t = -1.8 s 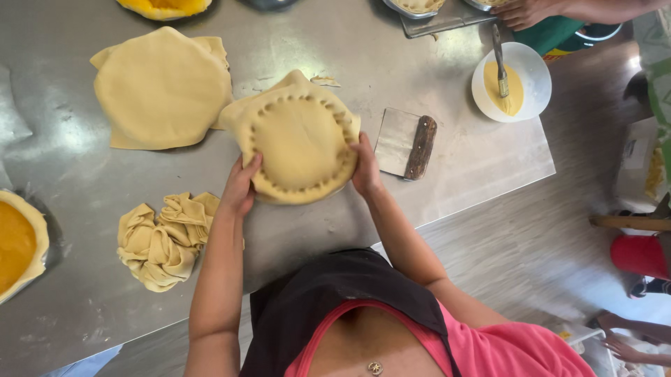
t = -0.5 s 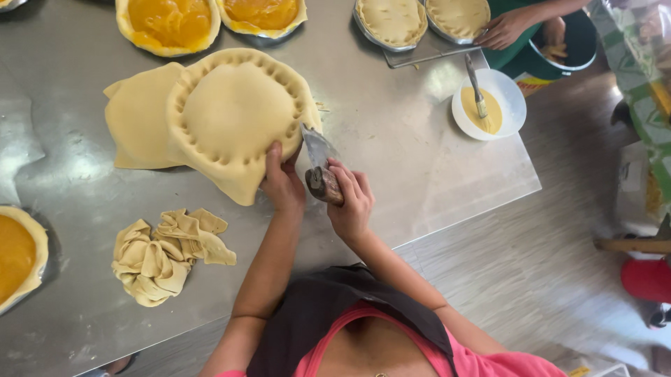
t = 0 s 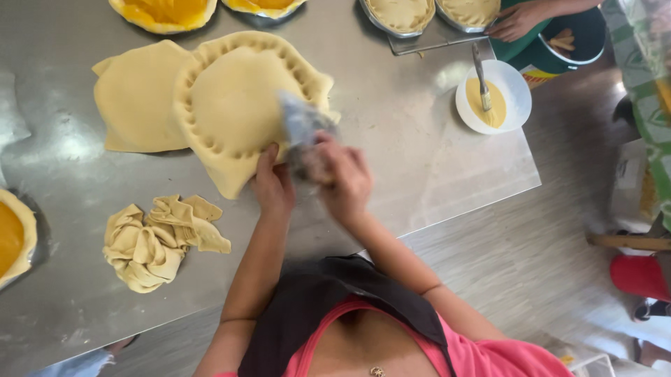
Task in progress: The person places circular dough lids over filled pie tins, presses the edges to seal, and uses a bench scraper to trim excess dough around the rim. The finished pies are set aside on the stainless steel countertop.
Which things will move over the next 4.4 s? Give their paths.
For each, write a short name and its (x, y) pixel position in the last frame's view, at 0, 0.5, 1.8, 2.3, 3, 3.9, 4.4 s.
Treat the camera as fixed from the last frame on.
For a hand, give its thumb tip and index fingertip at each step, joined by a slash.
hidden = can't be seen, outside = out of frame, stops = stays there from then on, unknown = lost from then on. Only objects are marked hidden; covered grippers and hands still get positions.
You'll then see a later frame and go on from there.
dough-covered pie in tin: (250, 105) (259, 128) (266, 151) (253, 187) (255, 195) (271, 215) (285, 244)
wooden-handled bench scraper: (302, 138) (329, 179) (367, 168) (353, 203) (364, 200) (362, 189) (342, 221)
left hand: (269, 157)/(260, 138) (246, 180)/(237, 156) (251, 213)/(240, 179) (226, 248)/(226, 210) (221, 255)/(231, 216) (220, 249)/(239, 208) (228, 243)/(254, 210)
right hand: (329, 170)/(328, 147) (349, 184)/(354, 172) (370, 176)/(381, 175) (365, 206)/(372, 204) (373, 196)/(384, 198) (371, 173)/(381, 181) (352, 194)/(358, 193)

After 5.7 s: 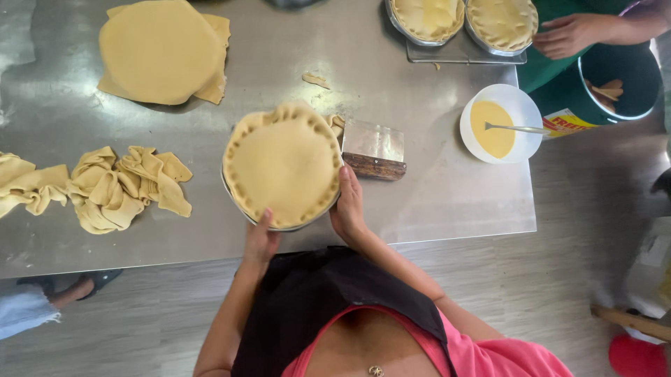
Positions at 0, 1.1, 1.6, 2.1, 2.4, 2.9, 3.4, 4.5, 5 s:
dough-covered pie in tin: (282, 168) (260, 155) (258, 173) (263, 188) (264, 211) (273, 218) (331, 115) (410, 65) (410, 65)
wooden-handled bench scraper: (373, 150) (322, 183) (344, 177) (343, 180) (340, 218) (327, 182) (416, 157) (406, 179) (265, 163)
bunch of dough trimmings: (337, 125) (337, 125) (337, 125) (337, 125) (337, 125) (337, 125) (337, 125) (337, 125) (236, 195)
left hand: (268, 213)/(262, 190) (200, 174)/(216, 150) (191, 171)/(211, 154) (205, 170)/(229, 159) (209, 168)/(233, 163) (230, 166)/(257, 159) (289, 112)/(297, 100) (329, 209)/(299, 158) (268, 205)/(243, 160)
right hand: (344, 170)/(330, 161) (333, 193)/(332, 178) (354, 202)/(354, 185) (350, 203)/(352, 187) (364, 204)/(359, 197) (352, 183)/(340, 168) (425, 158)/(442, 141) (418, 165)/(422, 153) (256, 159)/(254, 134)

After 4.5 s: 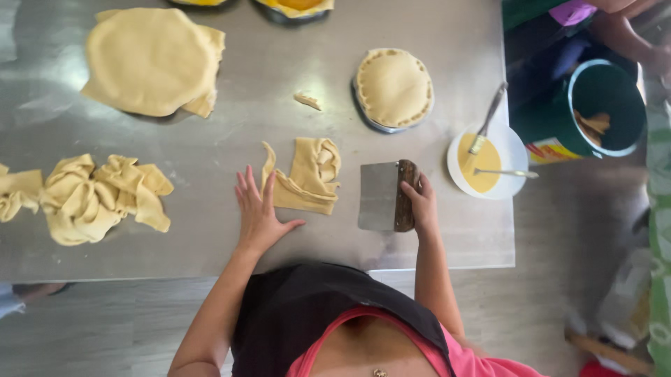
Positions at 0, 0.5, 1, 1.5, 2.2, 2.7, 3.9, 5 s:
dough-covered pie in tin: (152, 61) (152, 61) (152, 61) (177, 71) (256, 155) (272, 170) (273, 173) (256, 172)
wooden-handled bench scraper: (388, 196) (246, 169) (275, 164) (326, 172) (378, 183) (394, 183) stops
bunch of dough trimmings: (308, 175) (218, 188) (120, 182) hidden hidden hidden hidden hidden
left hand: (305, 223)/(275, 171) (243, 215)/(216, 170) (176, 224)/(143, 182) (128, 50)/(130, 54) (221, 176)/(210, 165) (234, 204)/(225, 191) (246, 221)/(251, 208) (254, 229)/(262, 219)
right hand: (400, 183)/(406, 170) (231, 170)/(232, 143) (265, 147)/(274, 125) (325, 153)/(334, 142) (390, 172)/(399, 162) (290, 217)/(282, 214) (247, 187)/(246, 187) (236, 199)/(236, 201)

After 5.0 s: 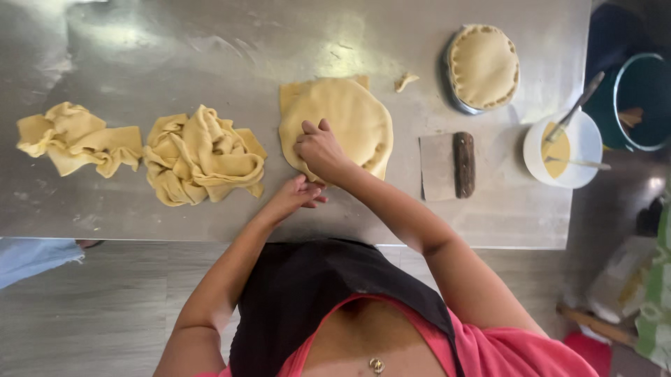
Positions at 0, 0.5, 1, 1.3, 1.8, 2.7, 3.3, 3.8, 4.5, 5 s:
dough-covered pie in tin: (335, 128) (347, 115) (367, 116) (398, 120) (409, 119) (394, 115) (345, 104) (352, 107) (357, 100) (356, 101)
left hand: (318, 187)/(322, 178) (327, 194)/(334, 187) (354, 186)/(355, 171) (365, 191)/(372, 184) (367, 178)/(368, 169) (368, 171)/(370, 162) (365, 179)/(369, 170) (319, 175)/(319, 161) (332, 167)/(335, 154) (338, 49)/(334, 46)
right hand: (303, 154)/(302, 156) (337, 163)/(337, 164) (350, 157)/(349, 157) (401, 165)/(403, 166) (393, 166)/(395, 164) (359, 119)/(355, 106) (340, 148)/(336, 146) (330, 135)/(327, 132) (323, 117)/(322, 118) (364, 161)/(351, 161)

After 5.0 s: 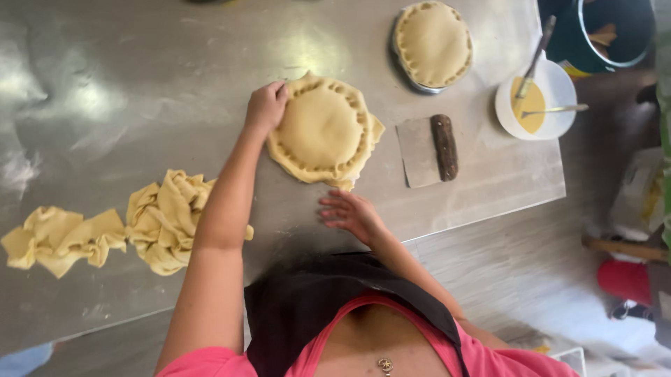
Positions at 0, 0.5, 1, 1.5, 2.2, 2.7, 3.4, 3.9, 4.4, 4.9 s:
dough-covered pie in tin: (321, 129) (328, 146) (320, 142) (262, 106) (248, 117) (251, 129) (258, 155) (273, 195) (290, 215) (291, 204)
wooden-handled bench scraper: (428, 151) (428, 151) (428, 151) (389, 155) (326, 160) (338, 169) (349, 200) (363, 219) (356, 189) (380, 158)
left hand: (288, 85)/(284, 82) (296, 152)/(291, 143) (300, 180)/(299, 160) (289, 149)/(277, 134) (279, 165)/(270, 153) (248, 190)/(239, 169) (220, 204)/(229, 174) (215, 221)/(229, 180) (233, 223)/(256, 203) (245, 176)/(265, 162)
right hand: (344, 189)/(332, 190) (373, 162)/(367, 159) (421, 109)/(417, 102) (388, 175)/(405, 162) (342, 179)/(346, 169) (370, 182)/(363, 176) (372, 196)/(379, 196) (380, 203)/(389, 202) (386, 180)/(380, 178) (366, 180)/(340, 174)

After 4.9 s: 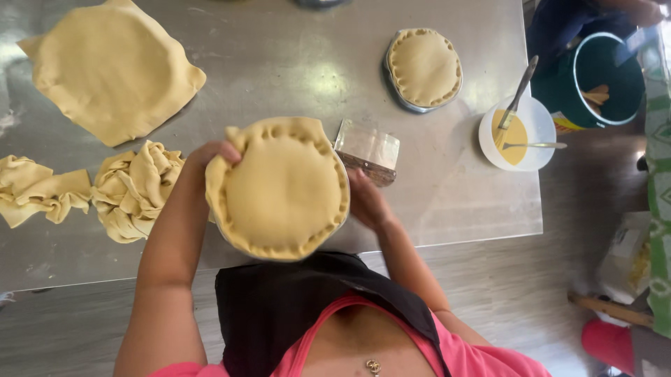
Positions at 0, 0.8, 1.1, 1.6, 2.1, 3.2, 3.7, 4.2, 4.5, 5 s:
dough-covered pie in tin: (424, 69) (424, 69) (424, 69) (424, 69) (424, 69) (424, 69) (424, 69) (452, 34) outside outside
dough-covered pie in tin: (278, 188) (259, 139) (267, 135) (268, 159) (275, 199) (293, 211) (349, 81) (395, 72) (424, 63) (439, 55)
wooden-handled bench scraper: (367, 152) (364, 145) (340, 172) (356, 173) (348, 207) (379, 131) (421, 159) (452, 66) (469, 53) (396, 142)
left hand: (236, 153)/(259, 146) (197, 156)/(215, 135) (204, 152)/(222, 135) (208, 151)/(231, 141) (232, 167)/(251, 166) (251, 159)/(270, 157) (323, 95)/(305, 90) (349, 103)/(348, 99) (382, 98)/(381, 91) (353, 136)/(350, 123)
right hand: (352, 171)/(328, 164) (373, 161)/(372, 148) (343, 198)/(347, 183) (366, 193)/(367, 181) (365, 206)/(365, 189) (383, 144)/(383, 119) (437, 171)/(432, 166) (465, 78)/(454, 66) (484, 58)/(476, 53) (419, 146)/(407, 136)

